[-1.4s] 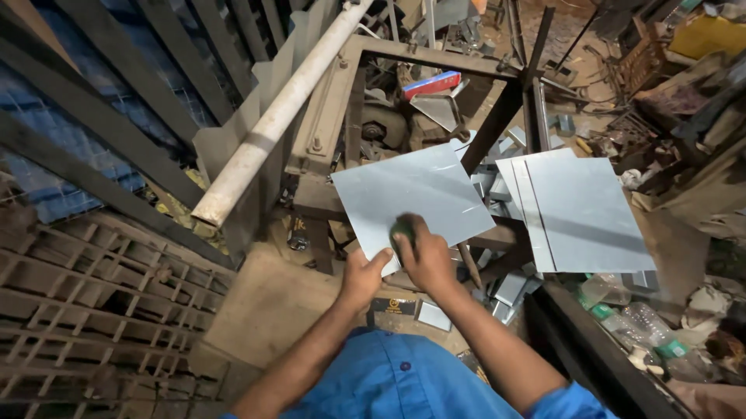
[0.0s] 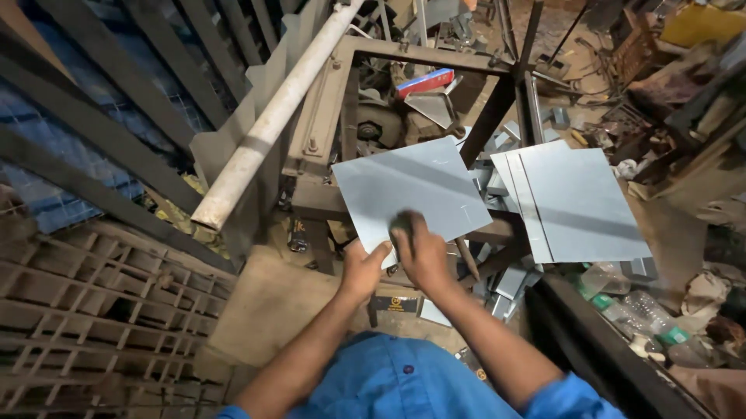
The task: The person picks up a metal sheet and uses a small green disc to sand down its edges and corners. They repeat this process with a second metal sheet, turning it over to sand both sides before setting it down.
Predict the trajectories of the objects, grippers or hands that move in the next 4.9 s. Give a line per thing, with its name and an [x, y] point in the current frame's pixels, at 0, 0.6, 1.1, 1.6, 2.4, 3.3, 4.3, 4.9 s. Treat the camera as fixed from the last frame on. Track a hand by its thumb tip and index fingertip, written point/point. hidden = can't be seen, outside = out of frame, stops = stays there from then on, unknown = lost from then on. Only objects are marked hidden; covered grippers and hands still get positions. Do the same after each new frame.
small green sanding disc: [402, 226] [433, 306] [446, 286] [408, 226] [393, 234] [381, 237] [401, 233] [402, 230]
left hand: [386, 244]/[388, 239] [381, 248]/[387, 248] [385, 242]/[391, 242] [409, 249]/[410, 250] [402, 253]/[399, 267] [399, 251]/[392, 270] [400, 251]/[398, 266] [398, 248]/[399, 260]
right hand: [398, 232]/[406, 214] [423, 307]/[434, 283] [434, 296]/[429, 289] [411, 236]/[406, 223] [394, 245]/[396, 233] [388, 248]/[392, 236] [396, 242]/[399, 234] [399, 239]/[402, 229]

